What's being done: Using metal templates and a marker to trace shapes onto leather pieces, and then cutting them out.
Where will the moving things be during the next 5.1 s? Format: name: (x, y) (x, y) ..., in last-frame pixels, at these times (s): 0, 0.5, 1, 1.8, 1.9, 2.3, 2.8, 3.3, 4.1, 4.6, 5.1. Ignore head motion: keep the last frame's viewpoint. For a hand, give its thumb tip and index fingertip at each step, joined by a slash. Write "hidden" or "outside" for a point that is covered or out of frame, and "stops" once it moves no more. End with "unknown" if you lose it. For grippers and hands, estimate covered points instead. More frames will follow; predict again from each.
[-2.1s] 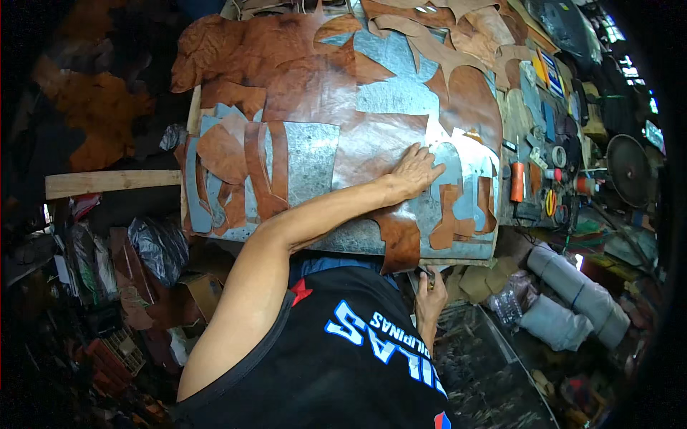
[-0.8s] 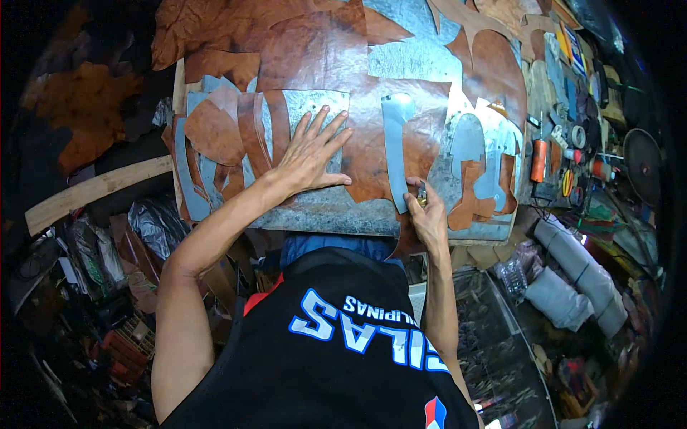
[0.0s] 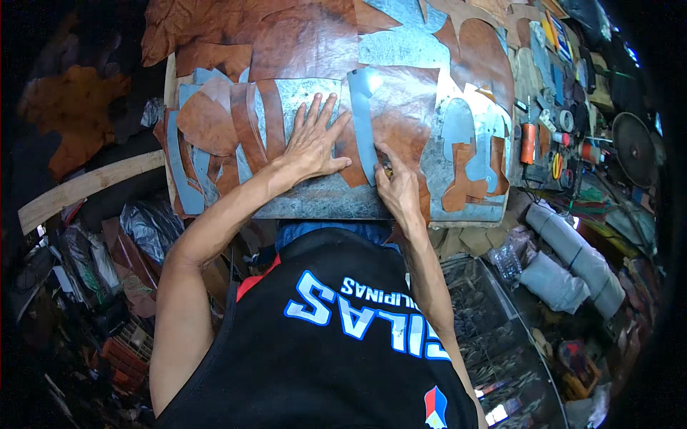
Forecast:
metal cutting knife: (386, 167) (377, 157) (377, 164) (383, 186) (383, 184) (381, 184) (377, 182) (397, 208) hidden hidden hidden
left hand: (346, 161)/(348, 113) (349, 120)/(350, 81) unknown
right hand: (381, 166)/(382, 143) (373, 163)/(372, 142) (372, 162)/(372, 142) (374, 182)/(378, 161) (374, 183)/(378, 162) (369, 184)/(377, 159) (365, 183)/(373, 160) (384, 192)/(378, 178) (351, 99)/(353, 88) stops

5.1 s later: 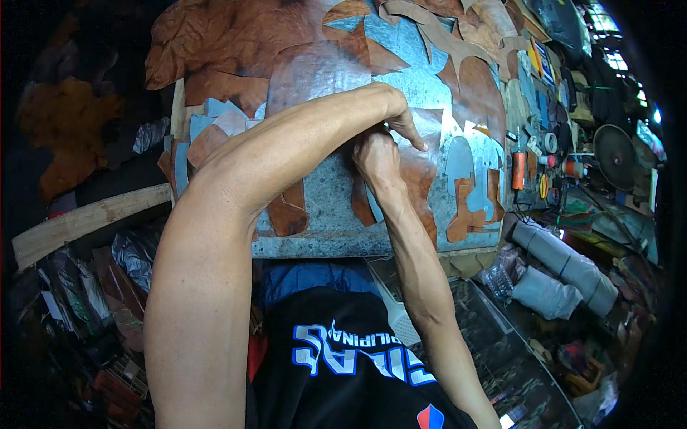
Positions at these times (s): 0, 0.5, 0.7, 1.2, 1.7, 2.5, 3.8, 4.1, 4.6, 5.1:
metal cutting knife: hidden (366, 148) (365, 158) (373, 205) (387, 235) (380, 110) (391, 113) (391, 113) (391, 120) (391, 125)
left hand: (427, 158)/(393, 133) (426, 157)/(392, 136) (419, 156)/(383, 136) (368, 172)/(374, 138) (366, 173)/(375, 134) (363, 179)/(369, 137) stops
right hand: (359, 140)/(362, 132) (366, 150)/(368, 140) (369, 165)/(369, 155) (376, 208)/(377, 196) (391, 243)/(392, 228) (389, 114)/(380, 106) (399, 116)/(390, 109) (401, 117)/(393, 111) (399, 126)/(394, 118) (397, 132)/(394, 122)

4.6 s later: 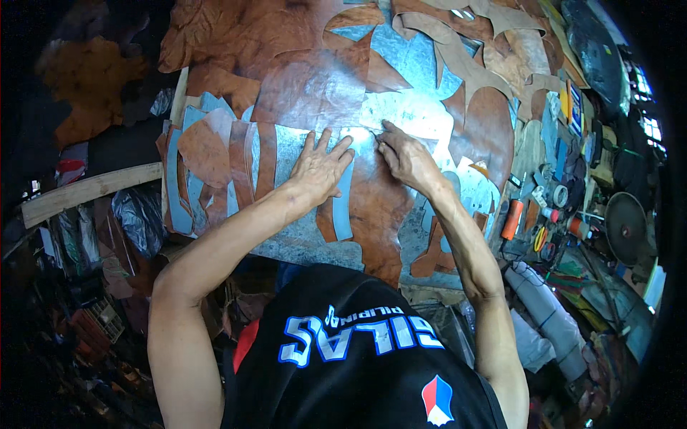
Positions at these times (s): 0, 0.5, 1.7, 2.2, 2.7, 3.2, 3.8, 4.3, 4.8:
metal cutting knife: (379, 139) (377, 145) (367, 162) (356, 169) (357, 176) (354, 210) (359, 251) (366, 253) (352, 239)
right hand: (385, 147)/(384, 138) (381, 153)/(383, 142) (370, 161)/(374, 159) (357, 170)/(357, 171) (357, 178)/(362, 173) (355, 211)/(358, 203) (360, 254)/(363, 243) (365, 252)/(369, 240) (363, 245)/(357, 234)

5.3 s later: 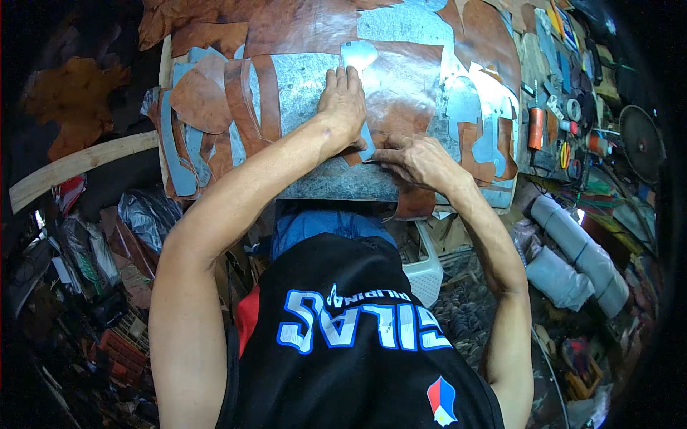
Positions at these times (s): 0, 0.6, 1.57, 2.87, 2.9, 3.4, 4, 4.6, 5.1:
curved metal template: (366, 113) (366, 113) (366, 113) (391, 79) stops
metal cutting knife: (376, 160) (377, 159) (386, 147) (399, 135) (397, 137) (398, 139) (399, 137) (286, 163) (261, 159)
curved brown leather cutout: hidden hidden hidden (363, 100) (363, 100) (362, 98) (269, 116) (262, 109) (265, 111)
stack of curved leather cutouts: (239, 107) (239, 107) (239, 107) (239, 107) (239, 107) (239, 107) (239, 107) (239, 107) (266, 114)
thin pointed leather scrap: (351, 158) (351, 158) (351, 158) (287, 88) stops
left hand: (359, 146)/(352, 78) (359, 147)/(353, 78) (360, 143)/(354, 79) (330, 89)/(332, 64) (339, 100)/(343, 75) (372, 97)/(356, 78) (235, 101)/(253, 94) (267, 177)/(256, 138) (268, 176)/(267, 159)
right hand: (390, 165)/(378, 155) (392, 162)/(382, 151) (402, 154)/(399, 144) (387, 134)/(404, 116) (387, 134)/(403, 115) (388, 130)/(402, 111) (390, 132)/(403, 112) (310, 160)/(324, 137) (285, 161)/(295, 161)

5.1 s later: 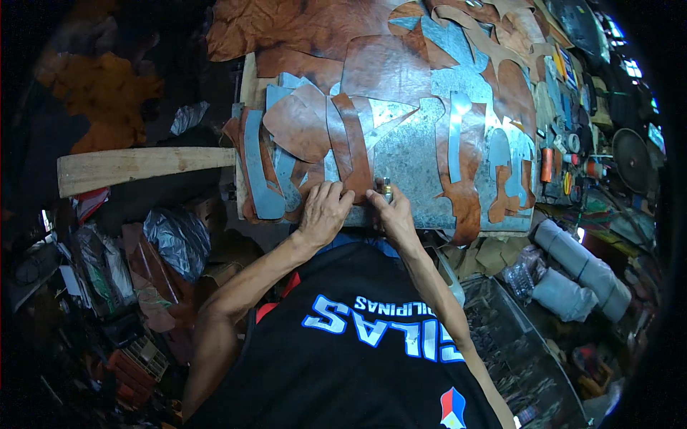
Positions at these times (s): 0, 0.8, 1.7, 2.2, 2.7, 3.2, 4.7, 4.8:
metal cutting knife: (384, 192) (425, 257) (463, 201) (537, 149) (549, 143) stops
curved brown leather cutout: (354, 148) (396, 220) (447, 156) (444, 126) (432, 129) (445, 127) (434, 158) (434, 158)
stack of curved leather cutouts: (340, 150) (385, 214) (436, 151) (433, 119) (421, 126) (425, 124) (375, 129) (373, 138)
left hand: (348, 207)/(350, 192) (404, 135)/(408, 104) (443, 168)/(449, 161) (434, 147)/(433, 138) (418, 146)/(417, 146) (425, 143)/(424, 145) (369, 161)/(350, 147) (365, 161)/(341, 147)
right hand: (370, 194)/(374, 195) (412, 260)/(413, 262) (445, 193)/(448, 187) (529, 146)/(532, 140) (548, 135)/(548, 136) (442, 148)/(436, 154) (552, 187)/(550, 184) (550, 171)/(549, 168)

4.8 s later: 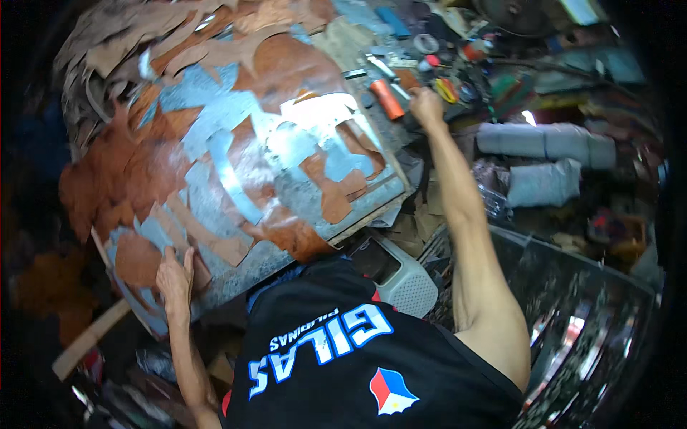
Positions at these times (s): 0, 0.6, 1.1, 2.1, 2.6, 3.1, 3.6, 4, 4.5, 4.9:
curved brown leather cutout: (201, 231) (187, 224) (190, 225) (183, 232) (188, 231) (191, 227) (190, 225) (189, 226) (186, 229) (188, 223)
white marker pen: (400, 91) (428, 88) (255, 259) (246, 253) (239, 259) (236, 258) (243, 257) (240, 258) (244, 258) (241, 253)
left hand: (189, 250)/(172, 250) (251, 254)/(233, 235) (250, 255)/(238, 239) (235, 250)/(223, 239) (244, 251)/(231, 239) (249, 251)/(236, 235) (250, 248)/(237, 233) (226, 230)/(230, 219) (244, 240)/(241, 227) (231, 230)/(230, 225)
right hand: (415, 95)/(414, 92) (437, 94)/(441, 92) (274, 233)/(274, 230) (259, 220)/(265, 221) (255, 230)/(257, 232) (252, 236)/(253, 232) (258, 232)/(258, 231) (255, 236)/(258, 231) (263, 233)/(263, 231) (257, 230)/(260, 228)

